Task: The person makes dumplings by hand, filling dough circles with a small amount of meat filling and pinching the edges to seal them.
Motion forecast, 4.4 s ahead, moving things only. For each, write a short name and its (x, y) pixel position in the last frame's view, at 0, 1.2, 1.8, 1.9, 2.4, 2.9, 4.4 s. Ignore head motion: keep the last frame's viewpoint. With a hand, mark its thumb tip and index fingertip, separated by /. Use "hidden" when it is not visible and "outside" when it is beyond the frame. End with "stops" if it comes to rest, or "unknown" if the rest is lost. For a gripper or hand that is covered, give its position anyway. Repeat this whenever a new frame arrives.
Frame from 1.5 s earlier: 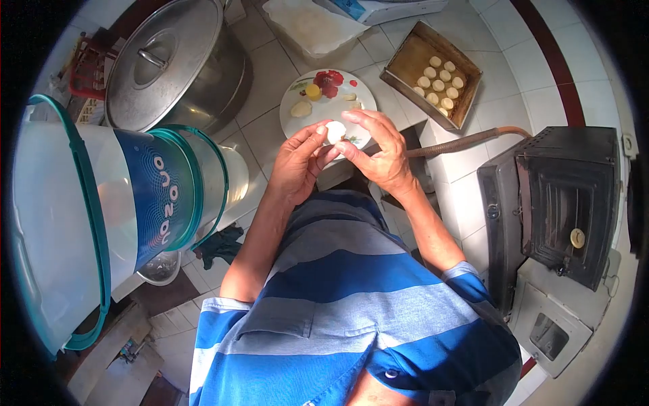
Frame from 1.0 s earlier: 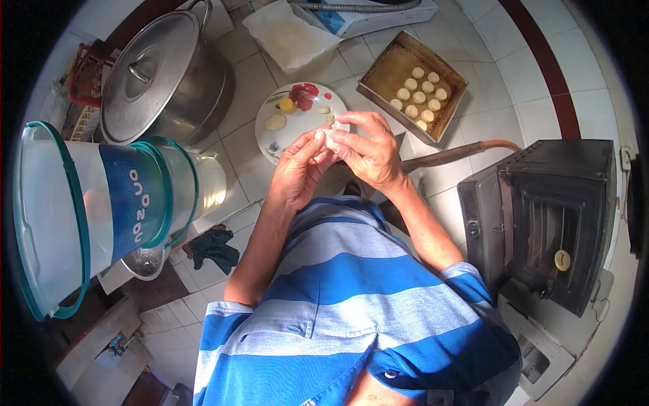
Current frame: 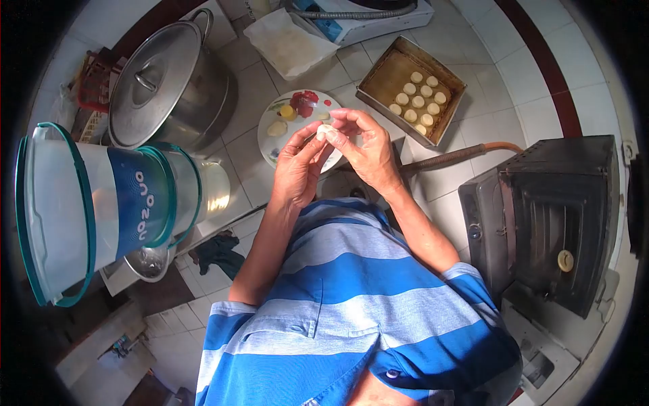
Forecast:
round white filled dumpling: (324, 133) (307, 147) (299, 153) (299, 153) (299, 153) (299, 153) (287, 147)
left hand: (318, 135)/(320, 124) (310, 153)/(308, 138) (272, 154)/(267, 146) (273, 150)/(267, 141) (280, 137)/(273, 130) (273, 136)/(265, 117) (278, 151)/(285, 137)
right hand: (329, 134)/(332, 118) (335, 126)/(335, 115) (279, 123)/(279, 120) (278, 124)/(279, 120) (281, 129)/(283, 125) (300, 143)/(298, 130) (291, 154)/(292, 123)

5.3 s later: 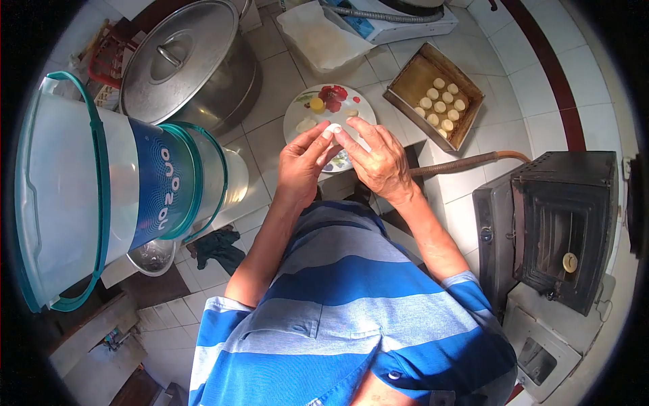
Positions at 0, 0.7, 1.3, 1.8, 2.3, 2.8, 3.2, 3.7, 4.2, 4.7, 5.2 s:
round white filled dumpling: (335, 129) (337, 136) (336, 132) (337, 135) (337, 137) (342, 141) (341, 142) (344, 143) (345, 142) (345, 147) (348, 150)
left hand: (326, 134)/(329, 123) (339, 148)/(333, 124) (323, 136)/(330, 122) (329, 136)/(333, 124) (328, 135)/(332, 123) (336, 143)/(340, 128) (334, 142)/(337, 129) (338, 145)/(341, 131) (338, 146)/(337, 128) (344, 152)/(332, 123) (345, 152)/(338, 130)
right hand: (352, 151)/(338, 130) (345, 141)/(348, 105) (351, 152)/(346, 135) (344, 144)/(346, 129) (355, 147)/(356, 132) (352, 148)/(357, 141) (353, 151)/(354, 143) (352, 147)/(356, 136) (351, 147)/(355, 117) (350, 160)/(351, 126) (352, 166)/(358, 129)

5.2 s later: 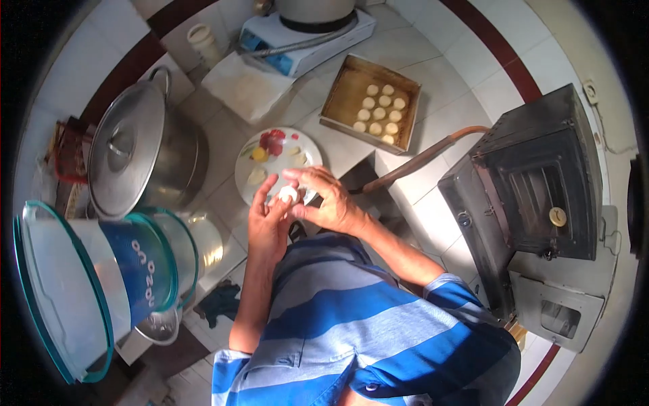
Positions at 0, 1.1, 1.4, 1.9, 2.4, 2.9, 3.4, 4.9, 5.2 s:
round white filled dumpling: (288, 194) (349, 116) stops
small dough piece for a wrapper: hidden (301, 157) (301, 157) (297, 158) (286, 177) stops
left hand: (285, 197)/(277, 176) (263, 193)/(264, 186) (251, 201)/(253, 194) (260, 201)/(258, 193) (296, 199)/(283, 177) (294, 193)/(283, 173) (285, 192)/(270, 172) (288, 191)/(280, 169) (287, 192)/(277, 169)
right hand: (295, 208)/(287, 174) (350, 119)/(345, 108) (315, 143)/(309, 136) (303, 161)/(295, 158) (297, 179)/(288, 169) (304, 183)/(287, 171) (300, 183)/(286, 170) (297, 185)/(290, 168) (295, 188)/(286, 171)

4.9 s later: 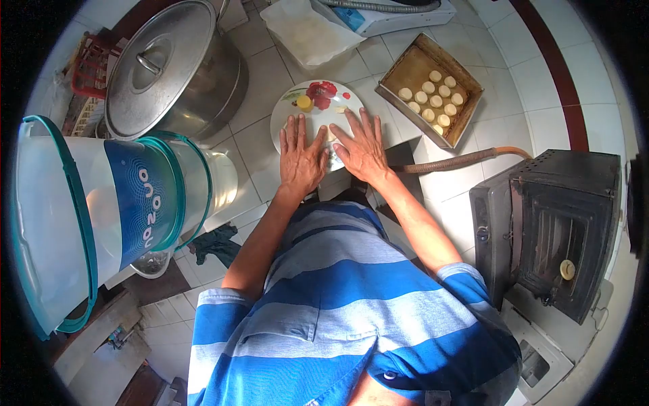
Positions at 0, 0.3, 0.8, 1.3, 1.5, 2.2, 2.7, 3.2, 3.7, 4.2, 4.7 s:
larger pale dough lump: (294, 125) (294, 125) (294, 125) (294, 125) (294, 125) (294, 125) (294, 125) (294, 125) (295, 127) (296, 129) (302, 143)
left hand: (325, 150)/(324, 125) (324, 151)/(321, 124) (324, 152)/(320, 127) (329, 159)/(327, 136) (328, 158)/(324, 136) (337, 160)/(333, 137) (334, 161)/(327, 140) (330, 159)/(323, 138) (314, 147)/(302, 121) (293, 137)/(293, 127) (305, 145)/(307, 140)
right hand: (337, 146)/(334, 126) (333, 148)/(329, 128) (337, 151)/(333, 134) (338, 156)/(338, 141) (339, 153)/(340, 136) (342, 148)/(341, 133) (339, 159)/(337, 143) (340, 155)/(340, 138) (332, 147)/(331, 129) (318, 132)/(318, 118) (315, 141)/(315, 137)

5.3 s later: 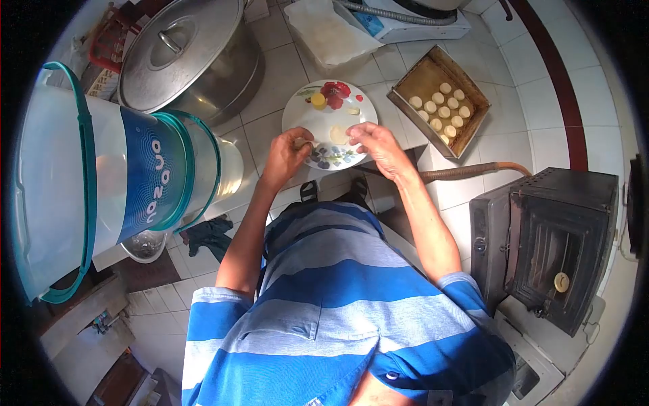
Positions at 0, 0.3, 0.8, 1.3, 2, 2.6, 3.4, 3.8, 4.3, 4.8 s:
larger pale dough lump: (303, 142) (310, 124) hidden hidden (305, 124) stops
left hand: (311, 146)/(311, 143) (309, 133)/(309, 124) (329, 154)/(329, 132) (336, 152)/(332, 130) (340, 156)/(337, 133) (336, 151)/(334, 128) (338, 153)/(334, 127) (340, 151)/(339, 130) (340, 153)/(336, 129) (341, 159)/(341, 139)
right hand: (351, 134)/(345, 137) (355, 141)/(349, 131) (351, 150)/(341, 131) (346, 153)/(340, 132) (349, 147)/(345, 129) (348, 148)/(342, 132) (346, 153)/(341, 136) (350, 146)/(346, 130) (352, 154)/(347, 138) (353, 154)/(351, 139)

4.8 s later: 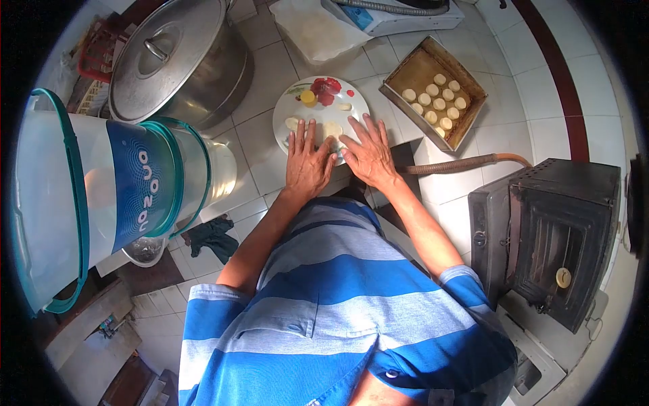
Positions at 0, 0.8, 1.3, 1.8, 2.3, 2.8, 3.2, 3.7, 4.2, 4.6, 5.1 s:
round yellow filling piece: (307, 97) (307, 97) (307, 97) (307, 97) (331, 115) (334, 131) (333, 128) (334, 131) stops
left hand: (333, 156)/(333, 136) (460, 346)/(516, 343) (509, 372)/(553, 333) (326, 185)/(332, 156) (296, 146)/(294, 127) (305, 140)/(303, 123) (316, 136)/(313, 123) (321, 133)/(317, 124) (322, 132)/(319, 124) (322, 132)/(320, 124) (321, 139)/(323, 126)
right hand: (345, 151)/(343, 135) (343, 123)/(336, 103) (362, 113)/(356, 95) (307, 104)/(301, 84) (329, 121)/(330, 105) (332, 137)/(329, 122) (333, 133)/(330, 119) (330, 119)/(327, 115) (328, 123)/(328, 119) (330, 122)/(329, 120) (343, 139)/(334, 126)

